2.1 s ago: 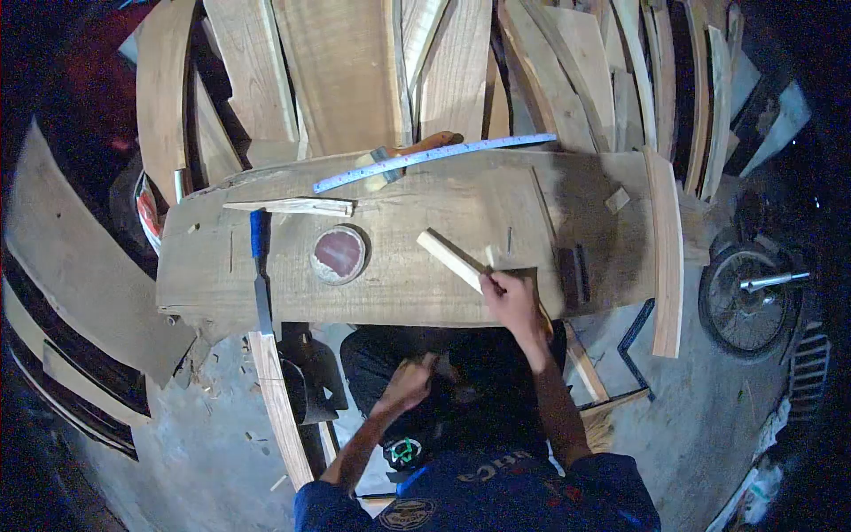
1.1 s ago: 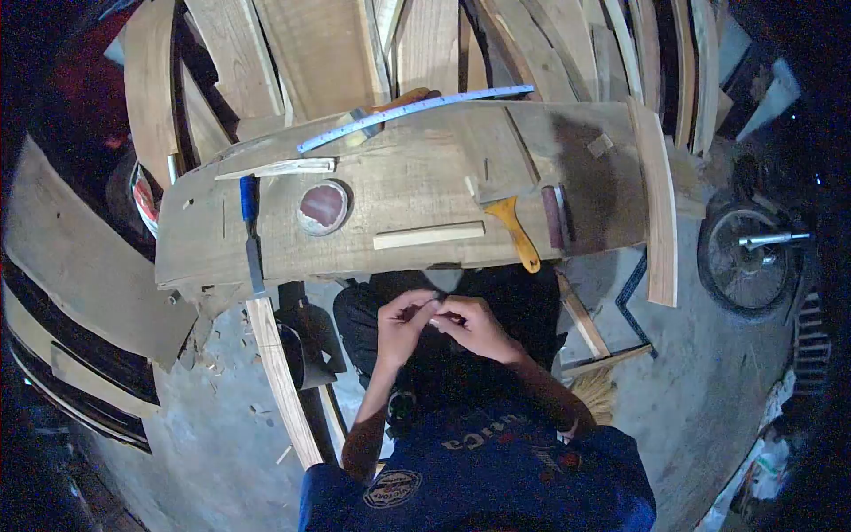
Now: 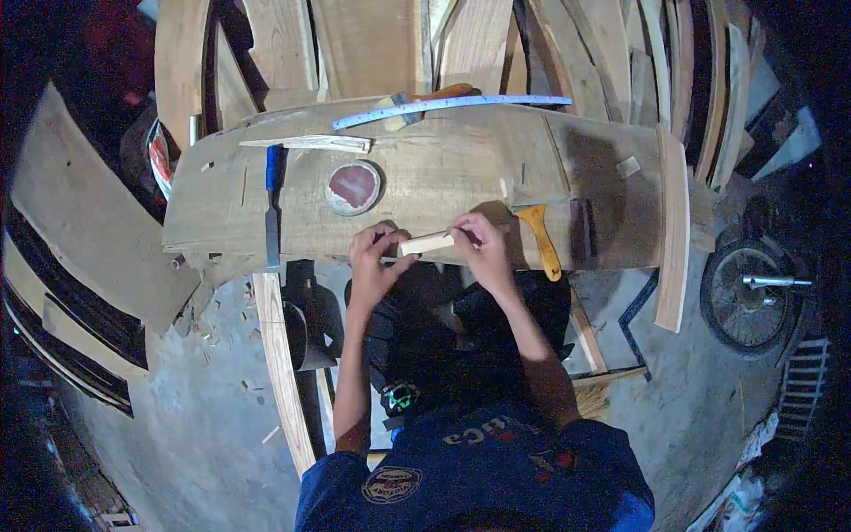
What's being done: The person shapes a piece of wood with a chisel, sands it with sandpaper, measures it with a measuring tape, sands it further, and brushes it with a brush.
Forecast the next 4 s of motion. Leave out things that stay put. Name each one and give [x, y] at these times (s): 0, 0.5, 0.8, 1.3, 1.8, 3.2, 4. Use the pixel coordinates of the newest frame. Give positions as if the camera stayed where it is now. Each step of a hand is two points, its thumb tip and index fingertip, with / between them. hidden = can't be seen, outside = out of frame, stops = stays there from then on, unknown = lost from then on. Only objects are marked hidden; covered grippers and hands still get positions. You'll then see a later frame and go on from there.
short pale wood strip: [428, 243] [431, 243] [438, 242] [460, 245] [469, 235] [459, 235] [459, 237]
blue-handled chisel: [273, 202] [273, 202] [273, 202] [273, 202] [273, 202] [275, 199] [504, 247]
thin metal nail: [429, 235] [432, 235] [440, 235] hidden hidden [448, 218] [465, 219]
left hand: [412, 258]/[404, 240] [413, 259]/[404, 241] [414, 259]/[405, 238] [463, 238]/[464, 220] [462, 234]/[460, 227] [459, 227]/[460, 219] [461, 231]/[461, 219]
right hand: [455, 233]/[457, 226] [462, 231]/[460, 227] [473, 230]/[472, 226] [468, 233]/[468, 226] [608, 230]/[663, 152] [263, 225]/[278, 194] [507, 280]/[508, 267]

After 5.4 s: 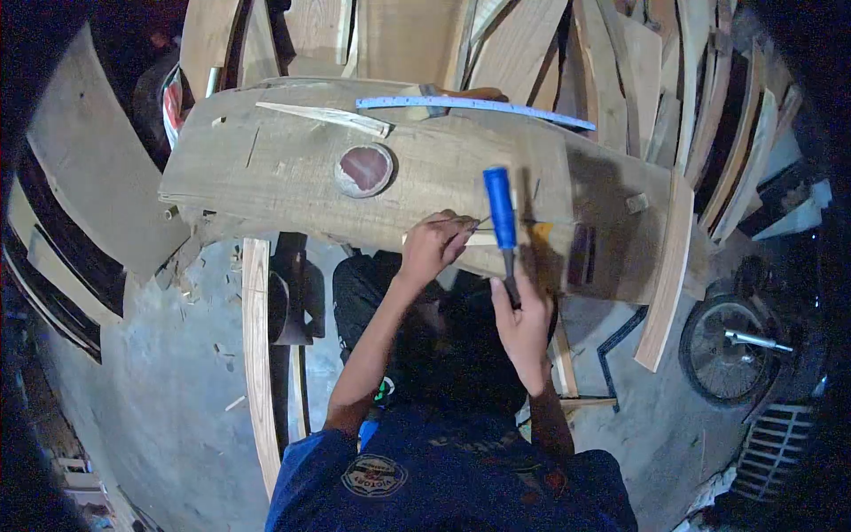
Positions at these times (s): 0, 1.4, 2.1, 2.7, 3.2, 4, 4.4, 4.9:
blue-handled chisel: [507, 246] [498, 257] [497, 258] [491, 255] [489, 253] [499, 255] stops
thin metal nail: [477, 222] [467, 219] [468, 224] hidden hidden [478, 235] [476, 237] [456, 215]
left hand: [467, 236]/[470, 227] [461, 222]/[458, 226] [465, 230]/[468, 225] [472, 236]/[474, 225] [470, 237]/[472, 225] [468, 240]/[472, 229] [464, 241]/[468, 233] [456, 218]/[459, 218]
right hand: [494, 282]/[507, 258] [491, 277]/[494, 273] [489, 278]/[494, 275] [491, 281]/[495, 272] [486, 282]/[494, 269] [493, 276]/[498, 280] stops

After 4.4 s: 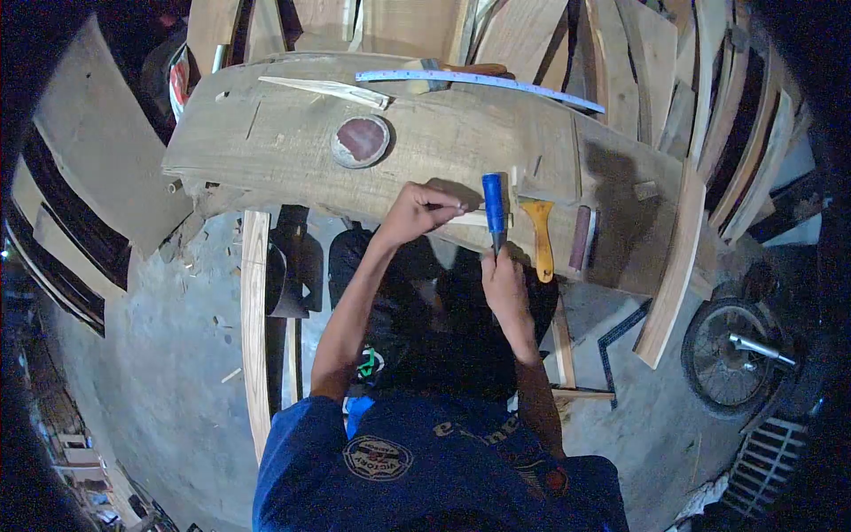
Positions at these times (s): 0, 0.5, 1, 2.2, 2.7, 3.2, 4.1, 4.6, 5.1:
thin metal nail: [469, 210] [451, 187] [460, 193] hidden hidden [453, 198] [465, 199] [469, 204] hidden
left hand: [457, 214]/[462, 206] [450, 190]/[454, 190] [458, 200]/[460, 195] [463, 209]/[468, 199] [464, 213]/[469, 204] [447, 198]/[449, 198] [460, 201]/[463, 201] [460, 208]/[464, 202] [460, 214]/[467, 207]

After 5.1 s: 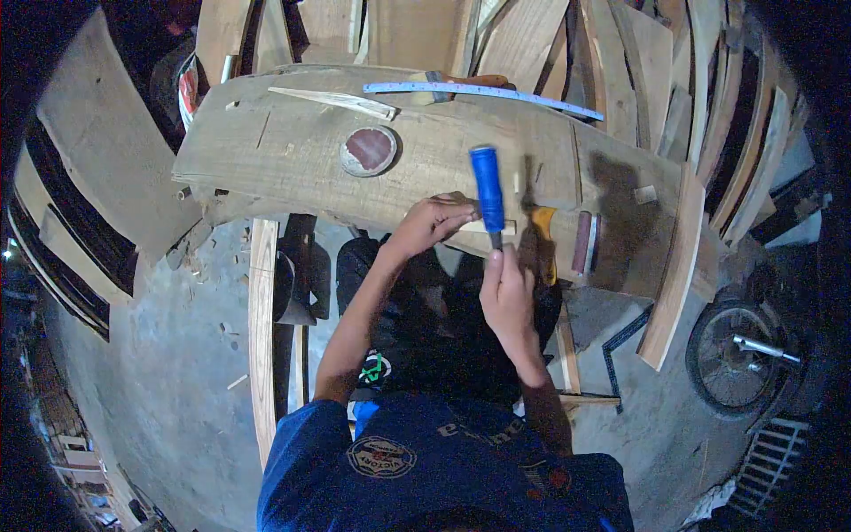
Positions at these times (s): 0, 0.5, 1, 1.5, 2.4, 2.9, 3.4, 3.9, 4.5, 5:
blue-handled chisel: [495, 231] [504, 229] [499, 232] [498, 245] [497, 245] [496, 245] [497, 245] [496, 245] [493, 247] [516, 236]
thin metal nail: hidden hidden hidden [455, 210] [469, 219] [469, 220] [469, 220] [476, 223] hidden hidden
left hand: [465, 220]/[472, 213] [465, 224]/[473, 216] [468, 222]/[473, 212] [445, 208]/[449, 211] [461, 218]/[464, 216] [463, 219]/[466, 219] [464, 220]/[466, 220] [464, 227]/[472, 221] [464, 231]/[473, 224] [463, 224]/[467, 215]
right hand: [493, 252]/[490, 261] [497, 252]/[495, 263] [501, 249]/[499, 263] [499, 259]/[494, 266] [498, 260]/[494, 271] [496, 260]/[493, 269] [497, 260]/[492, 269] [499, 257]/[498, 267] [492, 266]/[491, 270] [516, 253]/[509, 269]

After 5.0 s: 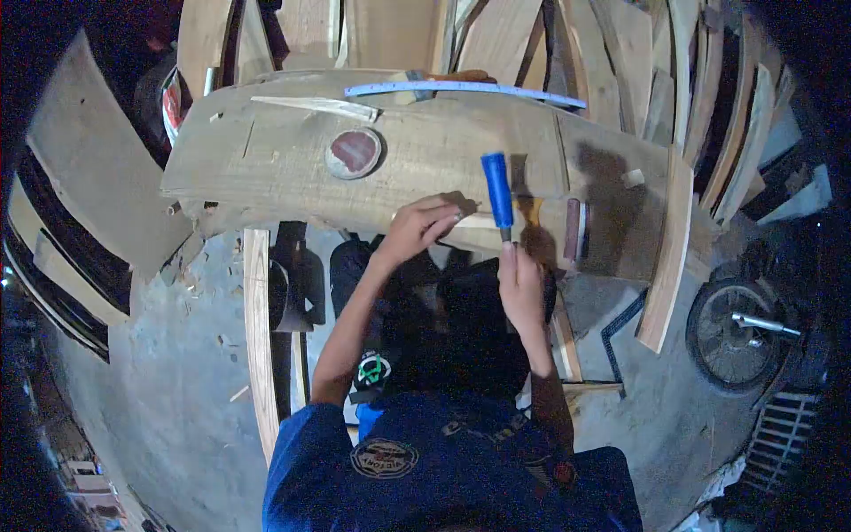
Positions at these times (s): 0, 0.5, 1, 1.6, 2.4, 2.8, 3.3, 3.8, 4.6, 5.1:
blue-handled chisel: [505, 227] [488, 237] [487, 237] [489, 236] [478, 224] [490, 229] [485, 234] [486, 234] [472, 234] [500, 226]
thin metal nail: hidden [444, 202] [448, 203] [463, 210] hidden hidden [450, 205] [453, 206] hidden hidden
left hand: [452, 219]/[455, 210] [438, 202]/[442, 201] [446, 206]/[449, 201] [451, 213]/[454, 204] [454, 219]/[458, 209] [452, 216]/[452, 207] [446, 205]/[444, 209] [447, 210]/[446, 212] [451, 223]/[456, 213] [449, 219]/[456, 210]
right hand: [505, 244]/[500, 261] [491, 249]/[489, 263] [492, 250]/[488, 263] [492, 246]/[490, 256] [480, 243]/[482, 258] [492, 241]/[492, 254] [484, 249]/[484, 257] [486, 246]/[486, 254] [479, 249]/[481, 262] [492, 237]/[491, 247]

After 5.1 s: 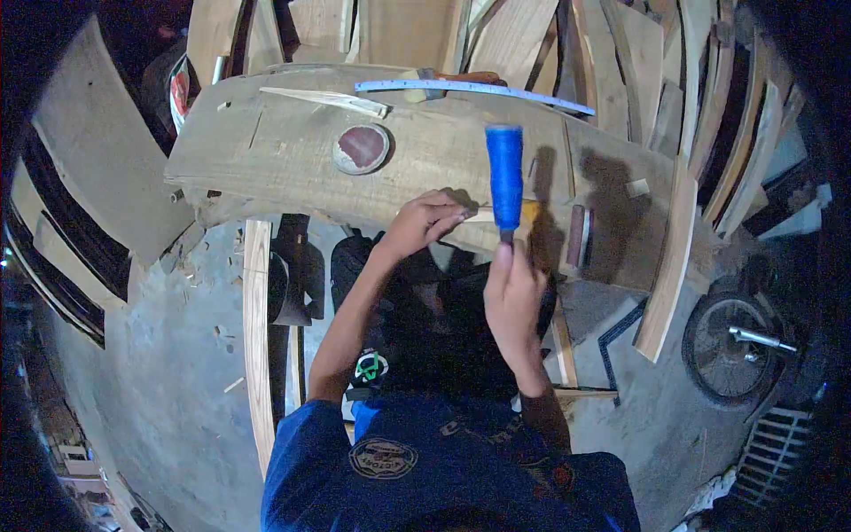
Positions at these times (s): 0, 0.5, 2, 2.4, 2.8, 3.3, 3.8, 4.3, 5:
blue-handled chisel: [507, 229] [492, 229] [494, 241] [494, 240] [494, 241] [495, 241] [495, 240] [495, 240] [481, 241]
right hand: [499, 240]/[497, 249] [491, 246]/[492, 261] [493, 252]/[490, 265] [494, 253]/[492, 266] [497, 254]/[494, 268] [496, 253]/[492, 265] [497, 252]/[492, 266] [499, 251]/[497, 262] [487, 255]/[487, 265]

